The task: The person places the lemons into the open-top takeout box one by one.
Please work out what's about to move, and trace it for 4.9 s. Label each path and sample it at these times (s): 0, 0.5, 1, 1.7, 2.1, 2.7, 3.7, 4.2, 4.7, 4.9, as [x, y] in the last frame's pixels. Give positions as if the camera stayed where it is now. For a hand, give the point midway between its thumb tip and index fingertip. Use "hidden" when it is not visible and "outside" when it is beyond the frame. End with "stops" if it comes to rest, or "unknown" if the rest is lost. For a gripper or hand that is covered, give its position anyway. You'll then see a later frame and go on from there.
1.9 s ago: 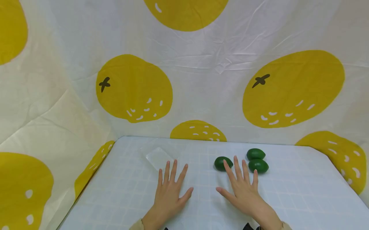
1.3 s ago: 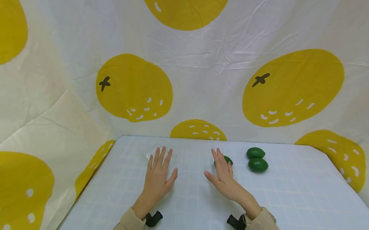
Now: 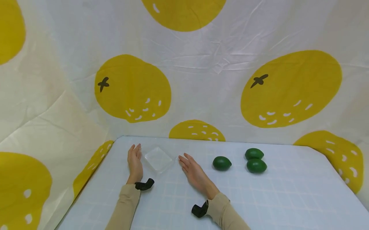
clear plastic takeout box: [158, 157] [159, 157] [161, 158] [168, 160] [174, 162] [184, 170] [191, 175] [194, 175] stops
left hand: [132, 148] [136, 148] [139, 148] [147, 149] [155, 151] [169, 155] [176, 158] [180, 159] stops

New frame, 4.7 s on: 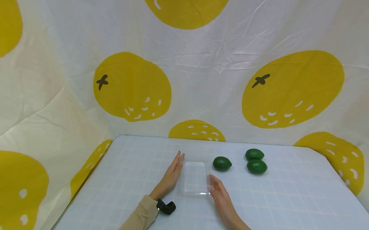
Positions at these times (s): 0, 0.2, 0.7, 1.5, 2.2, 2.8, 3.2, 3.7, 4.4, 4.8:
green lemon: [222, 164] [222, 164] [222, 164] [222, 164] [220, 164] [221, 165] [221, 166] [224, 163] [214, 148] [198, 158]
left hand: [180, 158] [180, 158] [180, 157] [179, 154] [189, 175] [192, 178] stops
right hand: [210, 182] [210, 182] [213, 182] [233, 166] [217, 160] [216, 163] [217, 164] [223, 160] [209, 146] [194, 159]

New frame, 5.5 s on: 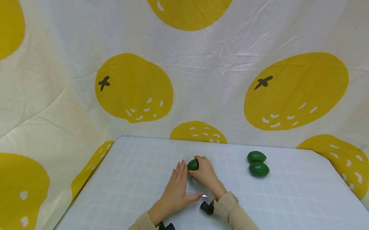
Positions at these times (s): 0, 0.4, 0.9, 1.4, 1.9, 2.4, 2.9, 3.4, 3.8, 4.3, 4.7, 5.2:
green lemon: [259, 169] [259, 169] [259, 169] [259, 169] [259, 169] [259, 169] [259, 169] [259, 169] [258, 170] [253, 174] [252, 176] [248, 177]
right hand: [190, 166] [191, 166] [191, 166] [191, 167] [192, 171] [213, 165] [264, 161] [265, 169] [259, 169] [251, 172] [250, 174] [246, 176]

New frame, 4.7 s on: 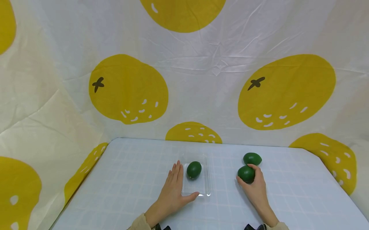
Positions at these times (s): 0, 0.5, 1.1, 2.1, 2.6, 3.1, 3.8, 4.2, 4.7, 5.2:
green lemon: [246, 174] [243, 176] [238, 176] [208, 167] [203, 172] [200, 176] stops
right hand: [244, 172] [241, 175] [235, 174] [204, 168] [198, 173] [196, 178] [198, 173] [215, 161] [247, 152] [254, 156]

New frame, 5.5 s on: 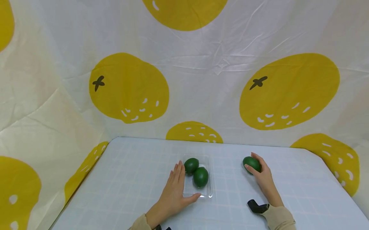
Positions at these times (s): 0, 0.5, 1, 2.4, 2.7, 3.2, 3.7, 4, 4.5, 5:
green lemon: [252, 165] [247, 166] [244, 168] [238, 173] [232, 170] [214, 170] [196, 179] [193, 180] [193, 182] [193, 183]
right hand: [250, 159] [245, 164] [240, 166] [230, 173] [225, 170] [206, 170] [188, 180] [184, 181] [185, 182] [192, 185]

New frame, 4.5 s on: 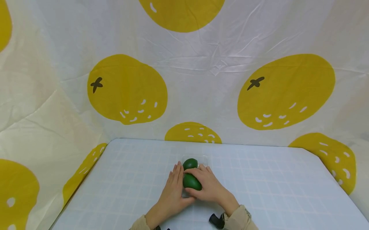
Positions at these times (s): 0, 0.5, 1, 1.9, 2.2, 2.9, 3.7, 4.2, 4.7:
right hand: [184, 182] [191, 185] [189, 185] [188, 184] [188, 185] [191, 184] [191, 186] [189, 180] [189, 178]

